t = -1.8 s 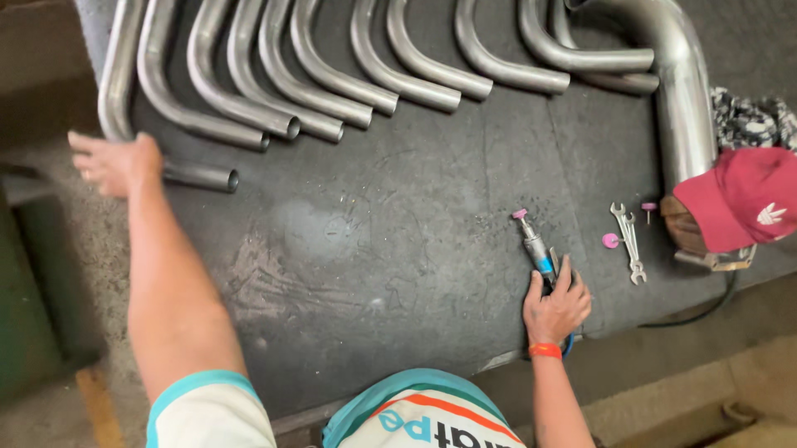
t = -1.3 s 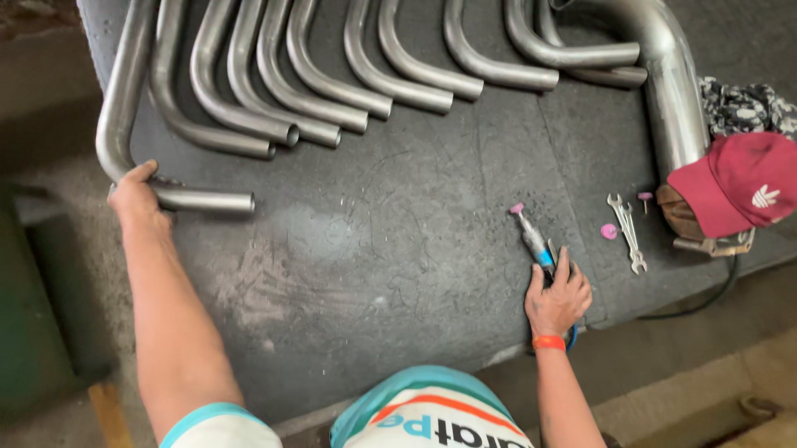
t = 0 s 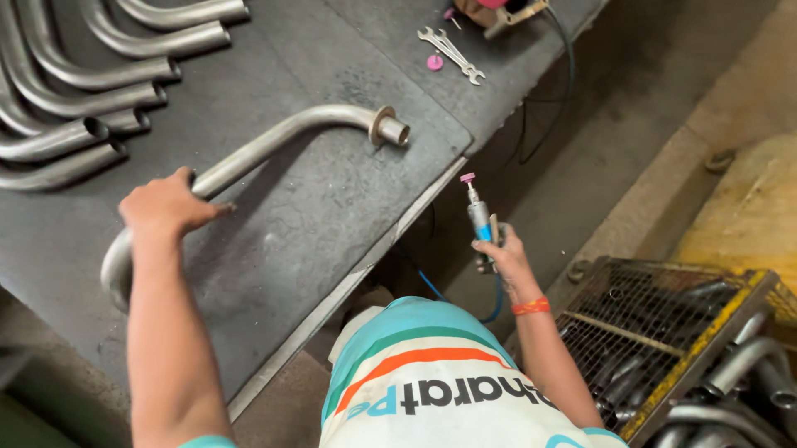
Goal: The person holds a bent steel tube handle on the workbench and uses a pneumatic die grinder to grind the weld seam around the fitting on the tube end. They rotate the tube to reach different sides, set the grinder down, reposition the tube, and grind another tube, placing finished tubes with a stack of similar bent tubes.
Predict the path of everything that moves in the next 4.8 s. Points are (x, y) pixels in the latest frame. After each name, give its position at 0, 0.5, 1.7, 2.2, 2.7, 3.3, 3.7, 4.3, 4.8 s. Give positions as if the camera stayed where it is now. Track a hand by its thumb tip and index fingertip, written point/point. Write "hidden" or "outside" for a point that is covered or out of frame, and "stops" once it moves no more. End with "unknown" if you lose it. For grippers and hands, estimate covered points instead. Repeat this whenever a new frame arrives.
bent steel tube with flange fitting: (224, 174) (249, 208) (255, 218) stops
pneumatic die grinder with pink stone: (481, 220) (512, 281) (471, 291) (466, 289) (458, 293) stops
left hand: (232, 215)/(189, 186) (220, 231)/(222, 229) (221, 240)/(233, 238) (221, 244)/(232, 239) (219, 247)/(229, 242) stops
right hand: (476, 240)/(485, 226) (517, 280)/(501, 269) (466, 300)/(473, 265) (461, 297)/(469, 262) (454, 300)/(461, 267) stops

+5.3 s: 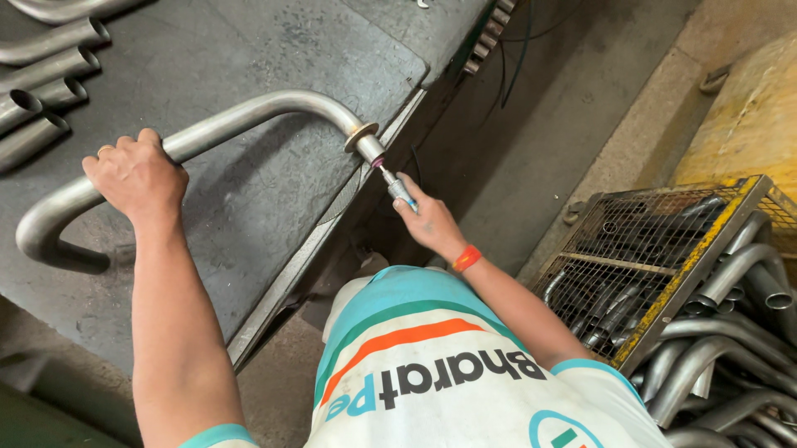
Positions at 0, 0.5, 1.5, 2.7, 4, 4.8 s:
right hand: (399, 200)/(403, 170) (399, 200)/(403, 170) (396, 217)/(396, 181) (395, 203)/(398, 169) stops

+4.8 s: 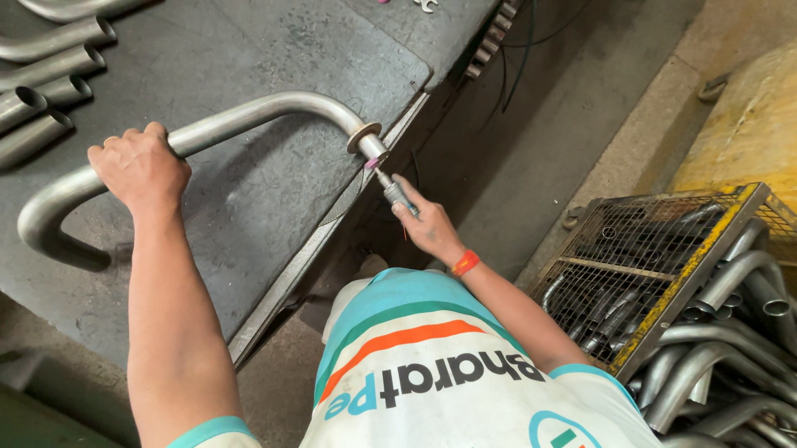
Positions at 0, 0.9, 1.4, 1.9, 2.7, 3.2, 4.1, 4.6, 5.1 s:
bent steel tube with flange fitting: (186, 141) (188, 143) (187, 141) (174, 141) (166, 140) stops
pneumatic die grinder with pink stone: (400, 199) (392, 175) (392, 168) (375, 163) (378, 163) (378, 160) (385, 170) (389, 168) (392, 166)
left hand: (152, 156)/(159, 150) (150, 158)/(158, 155) (153, 156)/(159, 154) (142, 160)/(141, 163) (141, 160)/(135, 159) stops
right hand: (399, 206)/(399, 175) (388, 178)/(396, 173) (386, 173)/(389, 167) (368, 169)/(381, 167) (372, 166)/(375, 171) (370, 174)/(384, 159) (381, 182)/(394, 169) (384, 177)/(391, 171) (385, 175)/(387, 174)

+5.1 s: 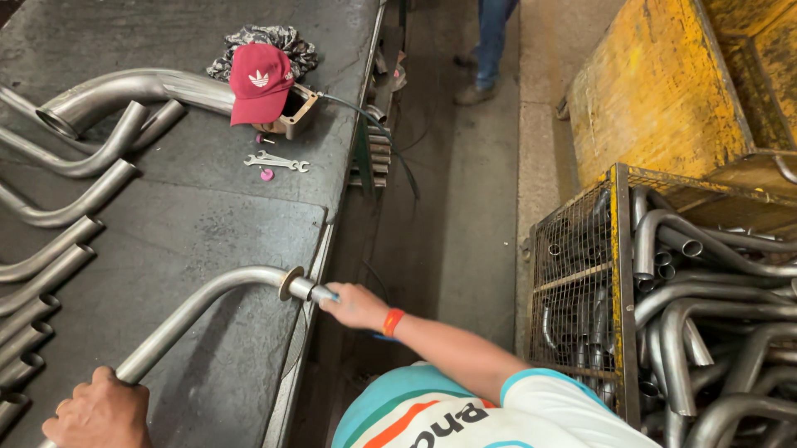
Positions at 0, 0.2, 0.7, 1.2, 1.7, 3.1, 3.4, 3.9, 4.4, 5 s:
right hand: (321, 305)/(325, 302) (320, 307)/(326, 303) (321, 307)/(322, 301) (317, 308)/(322, 301) (314, 305)/(322, 288) (320, 304)/(316, 298) (317, 303)/(323, 296) (320, 299)/(318, 308) (314, 303)/(320, 298) (321, 310)/(326, 283)

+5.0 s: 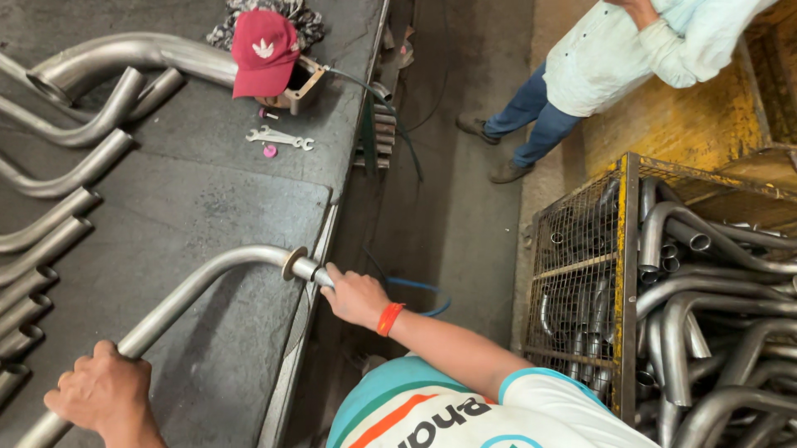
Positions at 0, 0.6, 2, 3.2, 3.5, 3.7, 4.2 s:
right hand: (325, 291)/(331, 265) (330, 284)/(331, 275) (325, 289)/(326, 282) (327, 293)/(328, 285) (329, 290)/(329, 283) stops

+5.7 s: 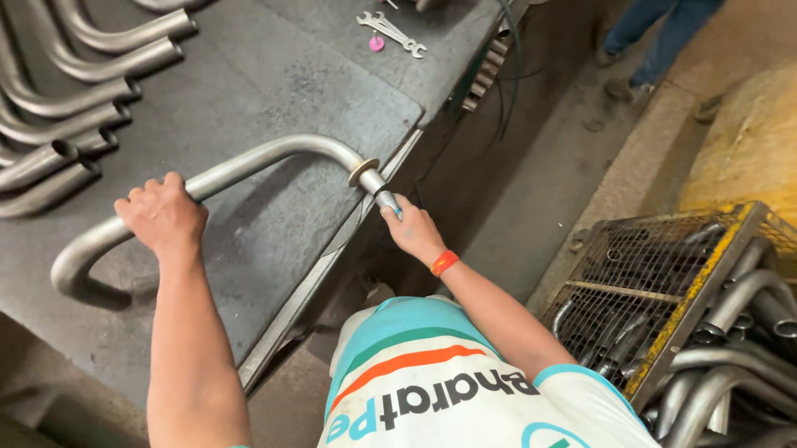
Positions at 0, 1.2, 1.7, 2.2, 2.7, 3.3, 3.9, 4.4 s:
bent steel tube with flange fitting: (203, 185) (132, 105) (105, 143) (168, 194) (178, 183) (196, 193) stops
pneumatic die grinder with pink stone: (390, 204) (450, 207) (456, 197) (388, 160) (373, 169) (446, 222) (449, 218) (438, 224)
left hand: (173, 199)/(175, 197) (113, 177)/(100, 173) (111, 122)/(110, 117) (203, 161)/(213, 161) (187, 194)/(144, 152) (183, 213)/(172, 204) (178, 219)/(172, 210) (180, 215)/(170, 203)
right hand: (386, 207)/(391, 195) (431, 218)/(446, 204) (437, 207)/(449, 201) (368, 179)/(394, 157) (357, 186)/(381, 163) (428, 235)/(448, 210) (431, 233)/(457, 206) (429, 233)/(440, 206)

